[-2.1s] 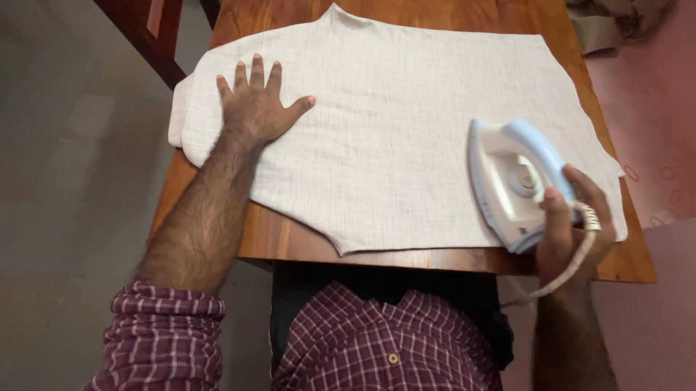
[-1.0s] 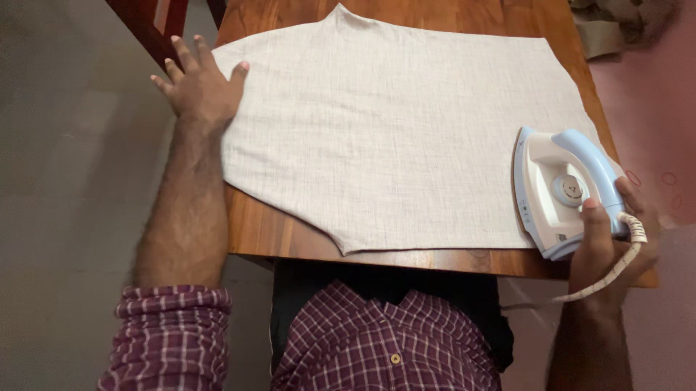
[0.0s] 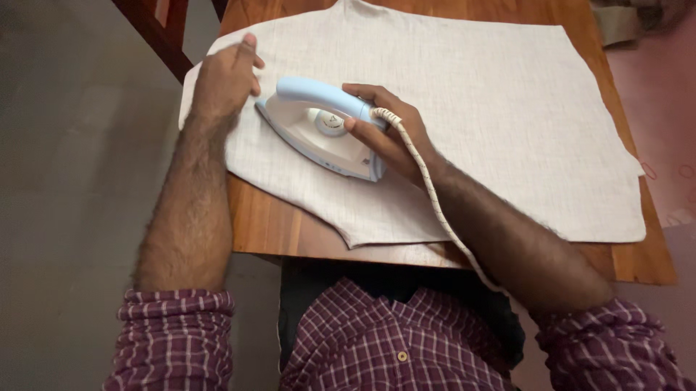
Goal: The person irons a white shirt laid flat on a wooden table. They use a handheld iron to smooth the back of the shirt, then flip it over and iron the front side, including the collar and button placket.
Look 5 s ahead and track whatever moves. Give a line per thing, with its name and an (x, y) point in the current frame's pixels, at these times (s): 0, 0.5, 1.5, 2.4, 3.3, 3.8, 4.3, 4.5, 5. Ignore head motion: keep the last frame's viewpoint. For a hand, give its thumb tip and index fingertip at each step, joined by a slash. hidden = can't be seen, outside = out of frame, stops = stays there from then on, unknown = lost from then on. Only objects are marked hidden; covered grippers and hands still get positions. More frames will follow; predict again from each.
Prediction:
white and light blue iron: (326, 125) (331, 152) (423, 205) (453, 182) (619, 199) (617, 193) (442, 181) (394, 197) (444, 188)
left hand: (245, 38)/(259, 70) (265, 64)/(257, 83) (293, 94)/(260, 77) (323, 138)/(297, 98) unknown
right hand: (349, 124)/(350, 91) (362, 149)/(354, 116) (460, 212)/(457, 172) (481, 192)/(493, 163) (651, 211)/(686, 194) (632, 213)/(674, 192) (473, 203)/(486, 169) (415, 219)/(427, 181) (461, 203)/(482, 168)

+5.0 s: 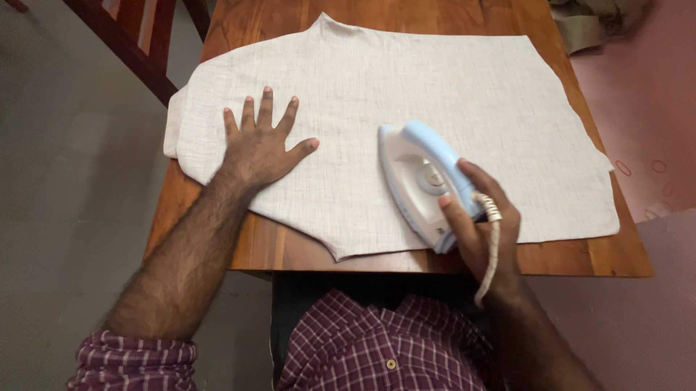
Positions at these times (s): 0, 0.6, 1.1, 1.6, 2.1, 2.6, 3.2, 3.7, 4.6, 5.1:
white and light blue iron: (427, 184) (543, 185) (590, 193) (567, 194) (407, 154) (453, 151) (537, 149) (561, 151) (566, 154) (580, 158)
left hand: (316, 145)/(291, 103) (318, 146)/(291, 107) (318, 146)/(286, 105) (318, 146)/(288, 106) (328, 161)/(315, 117) unknown
right hand: (444, 197)/(462, 163) (565, 200)/(591, 177) (608, 211)/(644, 184) (594, 213)/(617, 186) (428, 169)/(437, 133) (471, 162)/(488, 131) (557, 160)/(580, 135) (582, 164)/(609, 133) (637, 125)/(625, 117) (584, 151)/(595, 126)

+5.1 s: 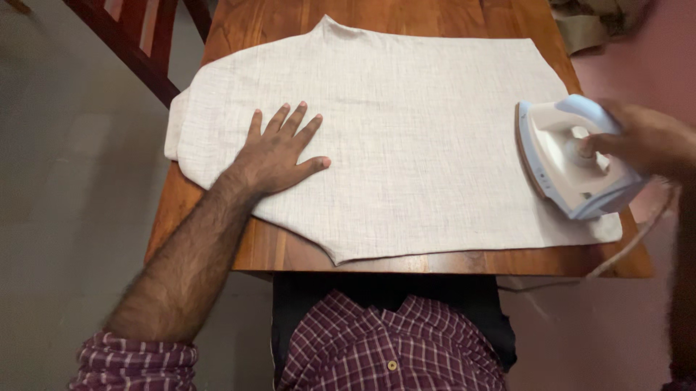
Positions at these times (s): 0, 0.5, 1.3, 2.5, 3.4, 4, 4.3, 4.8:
white and light blue iron: (576, 155) (671, 80) (476, 3) hidden (406, 8) stops
white button-up shirt: (391, 144) (391, 144) (391, 144) (391, 144) (395, 160) (390, 157) (388, 160) (388, 166)
left hand: (327, 162)/(314, 119) (326, 161)/(314, 118) (331, 174)/(320, 129) (330, 177)/(319, 130) (291, 52)/(270, 29) (307, 51)/(306, 48) (299, 52)/(302, 47) (299, 44)/(299, 42)
right hand: (581, 149)/(591, 123) (604, 88)/(619, 72) outside unknown

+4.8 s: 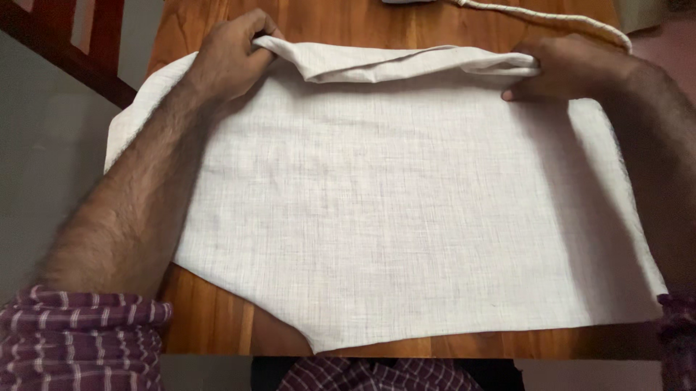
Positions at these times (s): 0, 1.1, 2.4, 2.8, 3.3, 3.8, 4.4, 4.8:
white button-up shirt: (386, 193) (404, 84) (390, 185) (398, 181) (395, 172) stops
left hand: (275, 44)/(275, 41) (253, 105)/(256, 89) (279, 232)/(262, 173) (288, 230)/(263, 166) (283, 173)/(253, 126) (307, 67)/(274, 39) (271, 15)/(271, 8) (276, 6)/outside
right hand: (513, 93)/(521, 69) (570, 141)/(575, 113) (560, 310)/(545, 275) (524, 250)/(532, 194) (547, 172)/(560, 148) (515, 68)/(525, 59) outside/(560, 1) (517, 20)/(524, 10)

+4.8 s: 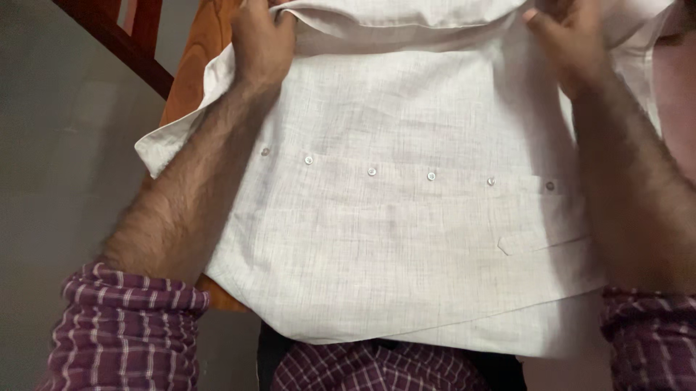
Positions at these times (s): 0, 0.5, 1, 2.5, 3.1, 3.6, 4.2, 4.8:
left hand: (287, 5)/outside (346, 60)/(341, 53) (359, 66)/(353, 50) (379, 100)/(358, 99) (371, 54)/(335, 21) (353, 63)/(342, 52) (363, 84)/(334, 41) (355, 76)/(332, 50)
right hand: (531, 20)/(538, 11) (436, 88)/(441, 54) (424, 123)/(423, 72) (421, 108)/(430, 81) (419, 125)/(422, 75) (510, 71)/(506, 60) (552, 48)/(550, 47) (510, 72)/(510, 51)

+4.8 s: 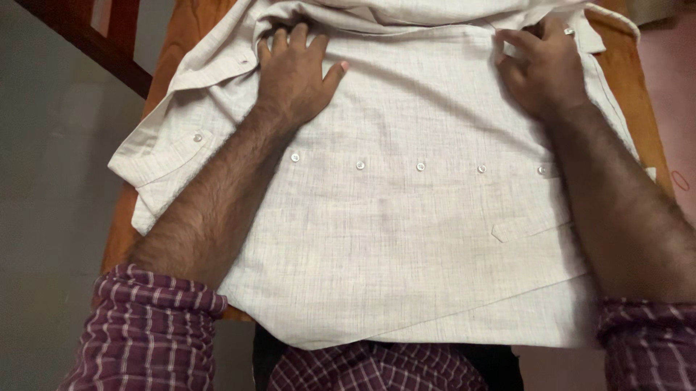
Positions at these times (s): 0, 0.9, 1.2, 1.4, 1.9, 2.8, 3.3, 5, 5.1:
left hand: (344, 67)/(320, 41) (352, 72)/(322, 36) (350, 70)/(320, 37) (337, 57)/(315, 31) (340, 37)/(333, 29) (352, 72)/(323, 29) (359, 93)/(336, 37) (448, 63)/(432, 58) (439, 57)/(422, 52)
right hand: (503, 59)/(503, 38) (519, 49)/(518, 47) (515, 52)/(512, 49) (526, 54)/(527, 53) (513, 61)/(508, 55) (493, 59)/(524, 24) (456, 126)/(471, 67) outside outside/(527, 11)

